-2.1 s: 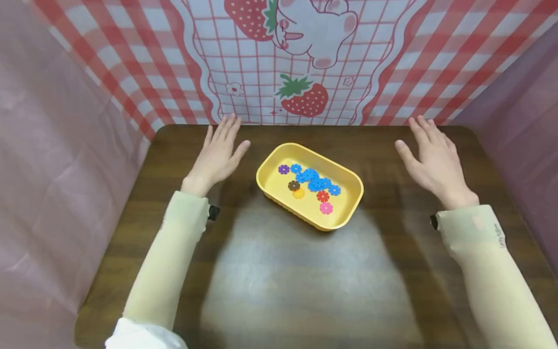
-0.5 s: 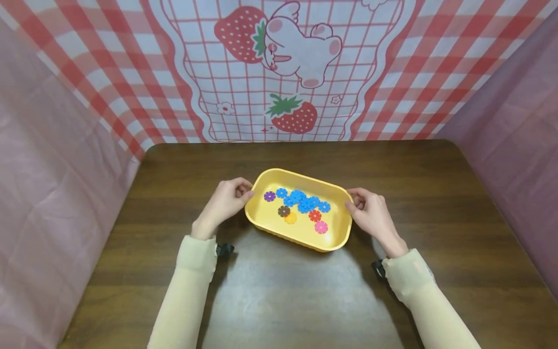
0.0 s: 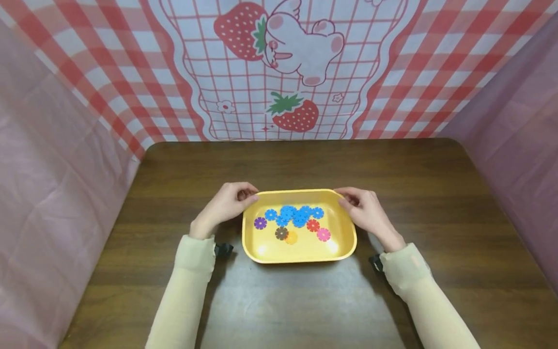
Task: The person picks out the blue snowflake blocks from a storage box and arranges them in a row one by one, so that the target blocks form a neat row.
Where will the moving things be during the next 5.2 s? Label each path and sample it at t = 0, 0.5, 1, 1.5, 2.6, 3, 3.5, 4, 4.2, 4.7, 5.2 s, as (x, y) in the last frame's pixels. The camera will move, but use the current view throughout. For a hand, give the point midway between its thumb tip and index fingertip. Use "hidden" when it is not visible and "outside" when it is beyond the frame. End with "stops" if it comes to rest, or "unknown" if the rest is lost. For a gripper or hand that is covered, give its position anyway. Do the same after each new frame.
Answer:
yellow plastic storage box: (299, 226) (292, 242) (291, 242) (290, 234) (288, 234) (288, 234) (282, 230) (276, 225) stops
blue snowflake block: (300, 219) (300, 219) (300, 219) (300, 219) (281, 217) (282, 216) (294, 209) (320, 208) (328, 213) (330, 230) (328, 235)
left hand: (264, 196) (276, 210) (274, 212) (269, 209) (267, 210) (267, 209) (262, 207) (255, 204) stops
right hand: (341, 195) (324, 197) (321, 193) (300, 206) (285, 219) (287, 218) (299, 211) (323, 211) (332, 216) (334, 233) (331, 237)

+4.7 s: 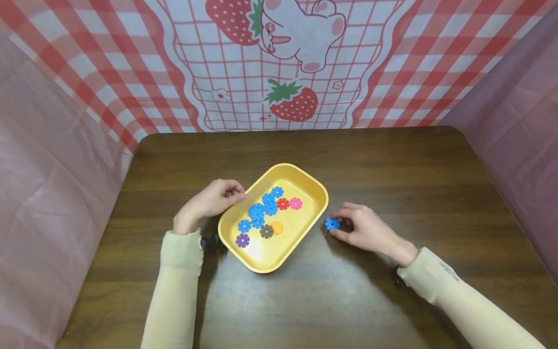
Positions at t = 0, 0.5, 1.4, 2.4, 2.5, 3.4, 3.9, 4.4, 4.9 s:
right hand: (335, 226) (331, 230) (339, 219) (308, 192) (300, 193) (276, 207) stops

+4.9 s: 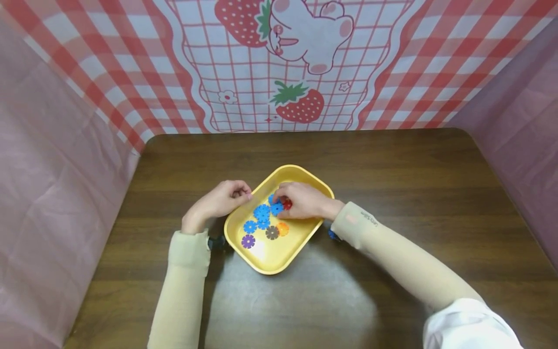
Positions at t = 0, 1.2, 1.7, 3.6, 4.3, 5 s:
blue snowflake block: (277, 208) (317, 196) (342, 207) (348, 232) stops
right hand: (280, 210) (321, 200) (346, 211) (352, 231) (351, 223) (331, 210)

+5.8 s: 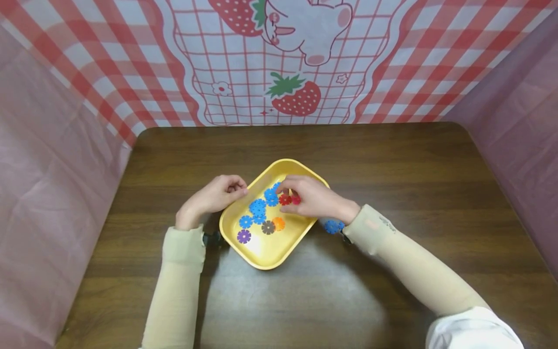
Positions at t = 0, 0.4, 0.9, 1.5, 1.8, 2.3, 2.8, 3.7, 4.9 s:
blue snowflake block: (258, 207) (258, 207) (258, 207) (258, 208) (258, 209) (261, 210) (272, 204) (293, 202) (347, 210)
right hand: (284, 202) (270, 209) (263, 211) (262, 212) (262, 212) (265, 211) (275, 207) (297, 203) (351, 214)

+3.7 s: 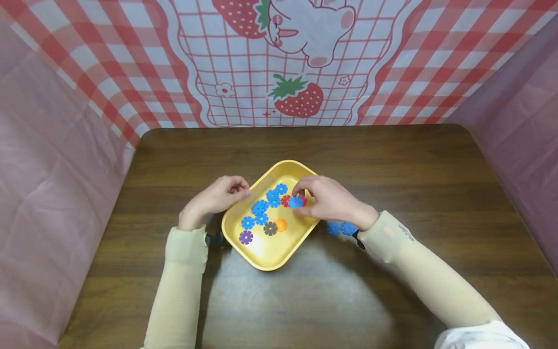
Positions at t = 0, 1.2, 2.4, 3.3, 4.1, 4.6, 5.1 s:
blue snowflake block: (296, 203) (350, 212) (363, 228) stops
right hand: (299, 204) (353, 215) (366, 229) (365, 222) (343, 205) (311, 190) (285, 190)

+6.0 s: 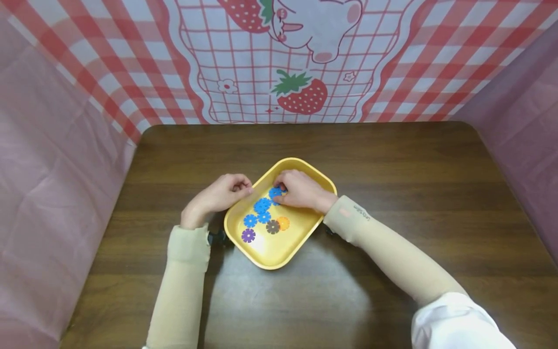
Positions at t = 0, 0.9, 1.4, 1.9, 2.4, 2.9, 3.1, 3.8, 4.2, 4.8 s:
blue snowflake block: (276, 194) (276, 193) (284, 186) (301, 188) (329, 187) (357, 201) (368, 209) (380, 224) (383, 228) (383, 228)
right hand: (279, 193) (279, 194) (287, 188) (304, 190) (332, 191) (360, 204) (370, 211) (383, 226) stops

